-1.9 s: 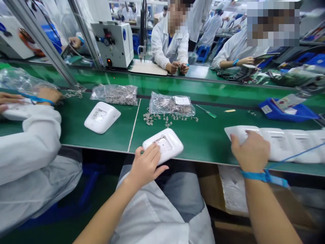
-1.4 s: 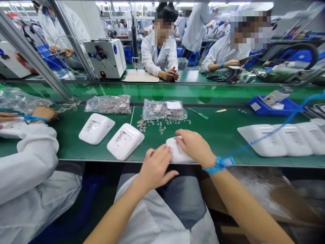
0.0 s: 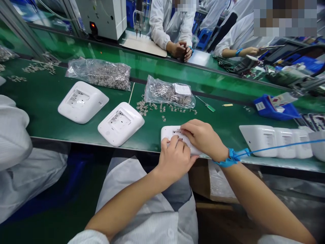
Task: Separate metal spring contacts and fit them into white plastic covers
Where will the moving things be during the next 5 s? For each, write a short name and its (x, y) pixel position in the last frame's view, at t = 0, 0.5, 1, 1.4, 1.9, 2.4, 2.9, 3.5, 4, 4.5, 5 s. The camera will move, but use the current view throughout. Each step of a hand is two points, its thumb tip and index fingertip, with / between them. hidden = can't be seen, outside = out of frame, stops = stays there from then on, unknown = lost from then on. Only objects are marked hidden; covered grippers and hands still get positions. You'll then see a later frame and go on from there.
white plastic cover: (180, 140) (180, 140) (180, 140) (157, 147) (129, 129) (126, 126) stops
white plastic cover: (259, 140) (259, 140) (259, 140) (255, 139) (216, 131) (200, 130) (189, 131) (182, 134) stops
left hand: (197, 155)/(186, 147) (200, 159)/(186, 147) (198, 159)/(187, 145) (172, 173)/(161, 150) (146, 142)/(132, 127) (187, 163)/(182, 158) (199, 150)/(191, 140) (185, 147)/(182, 141) stops
right hand: (184, 130)/(181, 132) (184, 130)/(182, 134) (186, 137)/(182, 140) (240, 130)/(267, 125) (191, 126)/(199, 123) (157, 117)/(157, 120) (193, 116)/(187, 113) (181, 123)/(180, 126) (181, 123)/(181, 126) (184, 126)/(183, 130) (184, 129)/(182, 134)

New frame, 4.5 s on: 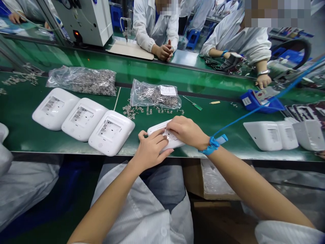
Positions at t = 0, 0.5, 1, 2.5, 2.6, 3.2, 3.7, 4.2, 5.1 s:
white plastic cover: (167, 136) (166, 135) (152, 144) (143, 137) stops
white plastic cover: (263, 136) (263, 136) (279, 134) (200, 140) (200, 140) (197, 139) (197, 139) (196, 138) (192, 148)
left hand: (171, 148)/(168, 144) (172, 148)/(166, 145) (160, 161)/(158, 145) (202, 149)/(194, 145) (202, 149)/(194, 145) (203, 153)/(195, 144) (203, 152)/(196, 144) (203, 152)/(195, 144) (104, 122)/(86, 114)
right hand: (168, 128)/(168, 132) (168, 131)/(168, 136) (242, 120)/(257, 119) (196, 123)/(195, 126) (198, 127)/(196, 130) (200, 130)/(198, 133) (202, 133)/(198, 136) (203, 134)/(199, 138) (180, 156)/(181, 157)

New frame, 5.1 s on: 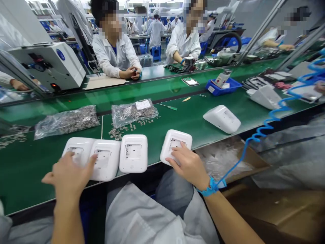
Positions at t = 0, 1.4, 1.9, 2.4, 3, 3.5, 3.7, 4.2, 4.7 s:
white plastic cover: (77, 153) hidden (16, 172) stops
white plastic cover: (105, 159) hidden (45, 174) stops
white plastic cover: (134, 153) hidden (79, 162) stops
white plastic cover: (176, 147) (111, 159) stops
white plastic cover: (222, 119) (222, 119) (189, 128) (164, 140) (164, 142) (164, 142) (163, 142) (161, 143) (146, 156)
right hand: (168, 159)/(170, 159) (172, 128)/(176, 122) (183, 124)/(186, 121) (157, 120)/(156, 121) (161, 133)/(162, 136) (161, 132)/(162, 135) (162, 133)/(162, 136) (173, 124)/(172, 125) (127, 134)/(114, 137)

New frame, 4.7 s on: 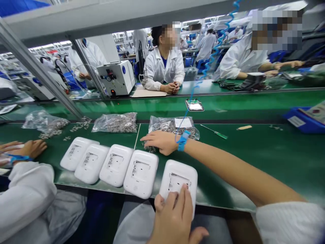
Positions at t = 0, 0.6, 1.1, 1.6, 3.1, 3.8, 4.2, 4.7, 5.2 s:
white plastic cover: (179, 186) (169, 180) (158, 165) stops
bunch of metal spring contacts: (149, 147) (181, 148) (216, 141) (215, 136) (217, 133) (218, 131) (217, 132) (209, 132) (208, 133)
left hand: (209, 229)/(190, 192) (186, 203)/(175, 180) (214, 171)/(210, 158) (217, 136)/(215, 132) (217, 131)/(217, 132) (219, 133)/(221, 134) (218, 133)/(220, 135) (215, 131)/(210, 129) (214, 133)/(207, 133)
right hand: (160, 148)/(148, 148) (183, 159)/(177, 154) (219, 129)/(212, 136) (231, 126)/(227, 128) (229, 128)/(226, 127) (228, 131)/(227, 130) (223, 130)/(224, 129) (220, 132)/(220, 133) (213, 131)/(211, 129)

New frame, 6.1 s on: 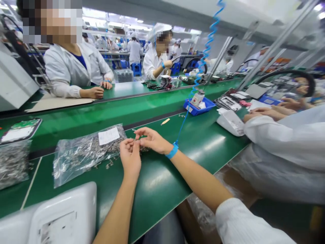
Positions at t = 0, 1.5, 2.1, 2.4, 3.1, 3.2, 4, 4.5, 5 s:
left hand: (139, 140)/(132, 141) (137, 144)/(136, 147) (126, 142)/(125, 145) (128, 143)/(127, 145) (142, 144)/(141, 141) (138, 143)/(140, 143) (137, 144)/(137, 145) (137, 144)/(140, 145) (138, 147)/(144, 148)
right hand: (138, 144)/(136, 134) (145, 132)/(147, 129) (147, 135)/(147, 129) (147, 131)/(148, 129) (142, 142)/(141, 136) (142, 142)/(142, 137) (140, 143)/(142, 141) (138, 144)/(143, 141) (139, 139)/(143, 140)

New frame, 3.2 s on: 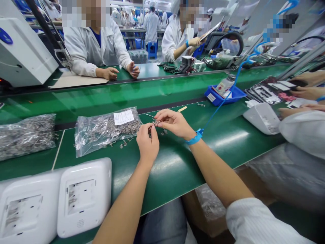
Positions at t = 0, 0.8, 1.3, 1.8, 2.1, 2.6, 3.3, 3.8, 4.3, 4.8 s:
left hand: (153, 126)/(155, 126) (151, 127)/(151, 128) (152, 127)/(155, 129) (153, 130)/(159, 132) (155, 129)/(160, 130) (152, 128)/(155, 129) (153, 126)/(156, 123) (149, 127)/(153, 127) (152, 128)/(156, 133) (150, 127)/(153, 127)
right hand: (158, 125)/(158, 120) (156, 126)/(157, 124) (153, 127)/(158, 124) (154, 122)/(157, 124) (158, 116)/(162, 126) (156, 124)/(157, 122) (157, 123)/(153, 123) (151, 125)/(155, 126) (156, 126)/(151, 127) (154, 125)/(154, 125)

